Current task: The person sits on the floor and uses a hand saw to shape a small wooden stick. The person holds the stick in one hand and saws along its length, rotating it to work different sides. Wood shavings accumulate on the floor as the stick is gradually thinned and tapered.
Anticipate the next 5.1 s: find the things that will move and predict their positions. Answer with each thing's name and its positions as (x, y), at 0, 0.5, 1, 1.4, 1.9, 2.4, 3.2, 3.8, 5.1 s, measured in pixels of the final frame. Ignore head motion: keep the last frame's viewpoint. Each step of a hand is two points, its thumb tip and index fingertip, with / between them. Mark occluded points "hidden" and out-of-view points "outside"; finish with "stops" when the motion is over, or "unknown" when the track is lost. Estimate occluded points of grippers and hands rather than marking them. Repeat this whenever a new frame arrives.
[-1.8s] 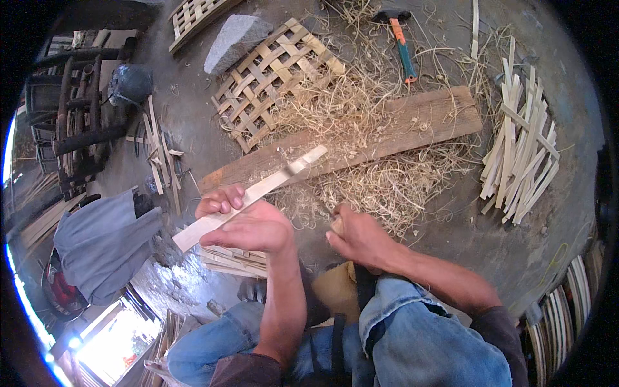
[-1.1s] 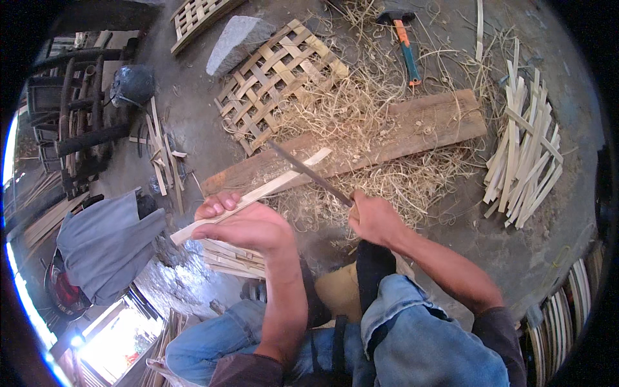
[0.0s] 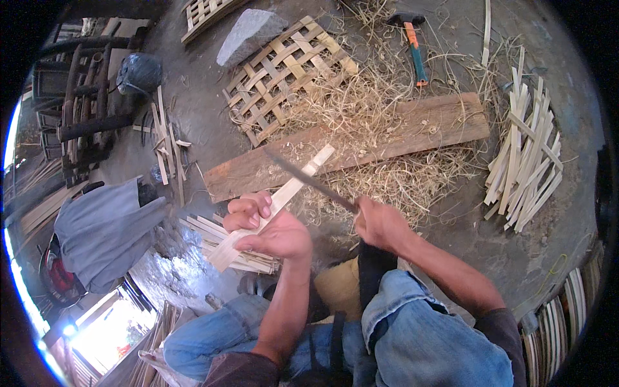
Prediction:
flat pale wooden stick: (276, 204) (350, 214) (347, 199) (255, 190) (253, 172) (250, 164) (260, 178) (322, 231) (337, 204)
long knife with wooden handle: (319, 187) (372, 151) (380, 143) (354, 171) (335, 172) (304, 159) (338, 166) (352, 167) (338, 171)
left hand: (232, 248)/(252, 221) (357, 276)/(348, 273) (345, 224)/(331, 210) (277, 176)/(273, 170) (185, 187)/(211, 173) (185, 175)/(219, 167) (201, 218)/(230, 197) (320, 309)/(319, 274) (338, 207)/(346, 215)
right hand: (357, 218)/(364, 203) (345, 182)/(354, 170) (351, 177)/(358, 164) (350, 204)/(362, 186) (351, 217)/(360, 200) (327, 205)/(335, 188) (338, 196)/(344, 190) (332, 182)/(338, 180) (398, 182)/(394, 166)

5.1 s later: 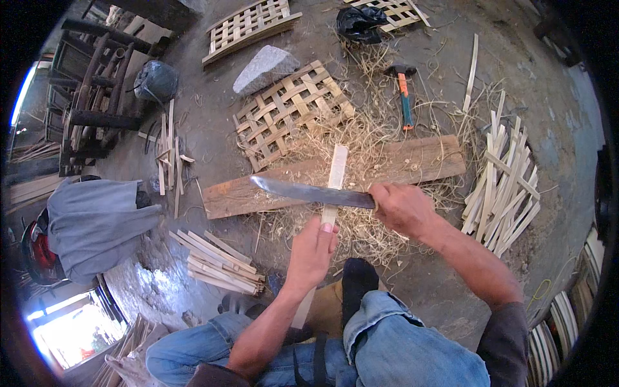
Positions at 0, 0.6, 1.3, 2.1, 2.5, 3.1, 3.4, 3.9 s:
flat pale wooden stick: (327, 223) (330, 237) (325, 234) (307, 226) (165, 103) (283, 51) (344, 44) (347, 36)
long knife with wooden handle: (329, 196) (353, 206) (344, 193) (348, 153) (404, 223) (477, 154) (513, 117) hidden
left hand: (327, 224)/(333, 233) (330, 238)/(337, 248) (327, 233)/(333, 241) (308, 212)/(315, 220) (168, 108)/(163, 103) (287, 56)/(281, 55) (338, 53)/(329, 49) (336, 50)/(333, 46)
right hand: (379, 208)/(377, 195) (410, 207)/(413, 197) (402, 197)/(404, 185) (391, 176)/(397, 164) (395, 252)/(404, 245) (481, 211)/(491, 198) (512, 155)/(519, 144) outside

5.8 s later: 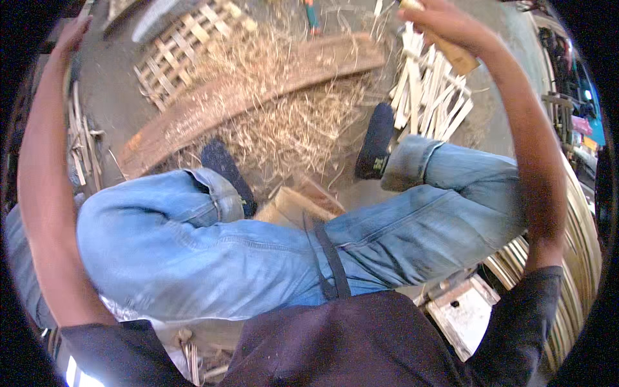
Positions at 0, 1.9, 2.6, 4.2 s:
flat pale wooden stick: hidden (113, 69) outside (160, 92)
long knife with wooden handle: (411, 10) (417, 17) (432, 53) (223, 120)
left hand: (94, 7)/(87, 15) outside outside (132, 85)/(135, 65)
right hand: (402, 8)/(410, 16) (435, 37)/(439, 20) (415, 92)/(423, 92) (237, 164)/(247, 143)

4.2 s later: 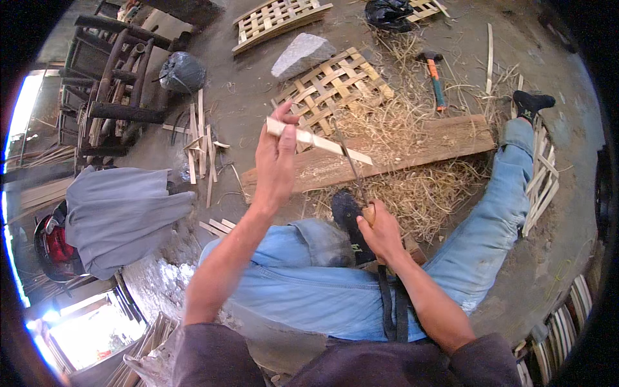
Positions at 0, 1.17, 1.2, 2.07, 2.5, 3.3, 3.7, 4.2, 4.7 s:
flat pale wooden stick: (319, 142) (310, 164) (308, 163) (303, 183) (302, 168) (300, 166) (308, 171) (309, 174) (310, 179)
long knife with wooden handle: (356, 176) (332, 191) (328, 191) (342, 210) (338, 205) (315, 205) (334, 185) (325, 205) (324, 212)
left hand: (295, 128)/(294, 109) (260, 168)/(257, 163) (260, 167)/(257, 163) (276, 185)/(274, 182) (270, 185)/(270, 180) (262, 183)/(260, 181) (264, 185)/(265, 183) (266, 190)/(266, 187) (269, 193)/(271, 190)
right hand: (362, 218)/(372, 201) (347, 256)/(358, 233) (345, 259)/(356, 234) (373, 267)/(387, 242) (360, 268)/(373, 243) (342, 252)/(354, 234) (350, 234)/(364, 227) (350, 253)/(360, 237) (352, 251)/(363, 238)

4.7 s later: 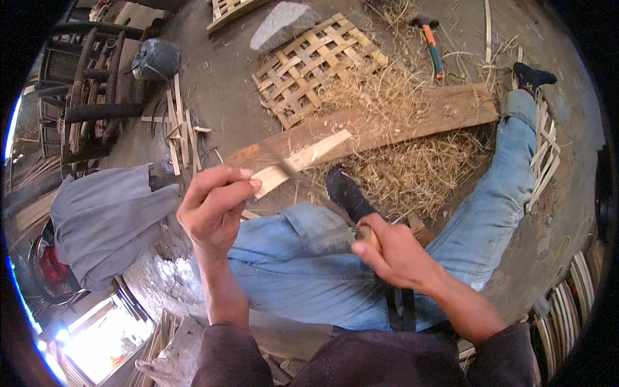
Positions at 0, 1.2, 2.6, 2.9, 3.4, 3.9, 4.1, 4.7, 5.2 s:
flat pale wooden stick: (300, 162) (295, 147) (290, 143) (291, 145) (296, 143) (297, 144) (301, 142) (300, 143) (306, 139)
long knife with wooden handle: (319, 196) (335, 143) (277, 192) (282, 187) (308, 175) (297, 178) (303, 178) (283, 180) (306, 180)
left hand: (251, 183)/(252, 181) (237, 165)/(231, 151) (224, 157)/(215, 145) (227, 156)/(216, 146) (230, 150)/(220, 139) (231, 162)/(221, 146) (233, 167)/(224, 150) (236, 168)/(231, 150) (237, 158)/(236, 146)
right hand: (356, 242)/(365, 224) (363, 212)/(374, 198) (305, 239)/(318, 223) (311, 239)/(326, 225) (327, 224)/(346, 212) (328, 235)/(346, 221) (320, 234)/(338, 221) (328, 227)/(347, 217) (348, 236)/(366, 218)

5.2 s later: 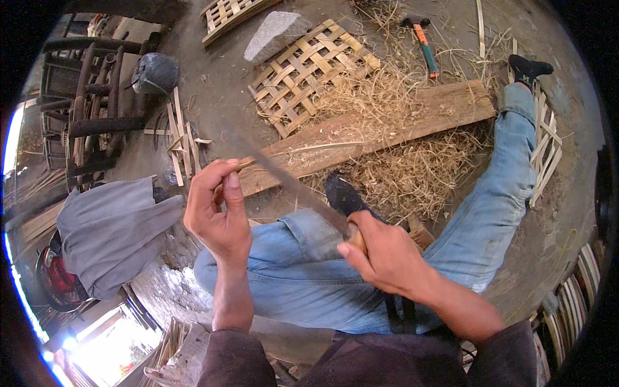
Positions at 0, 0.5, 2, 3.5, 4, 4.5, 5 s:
flat pale wooden stick: (294, 151) (303, 146) (309, 140) (313, 151) (315, 154) stops
long knife with wooden handle: (298, 190) (312, 179) (317, 167) (305, 171) (307, 176) (336, 160) (334, 176)
left hand: (229, 173)/(228, 162) (236, 162)/(235, 151) (249, 154)/(238, 138) (258, 175)/(244, 160) stops
right hand: (341, 242)/(359, 224) (351, 225)/(369, 213) (345, 236)/(355, 214) (343, 233)/(360, 217) (340, 243)/(357, 226) (350, 232)/(369, 222) (353, 239)/(367, 226)

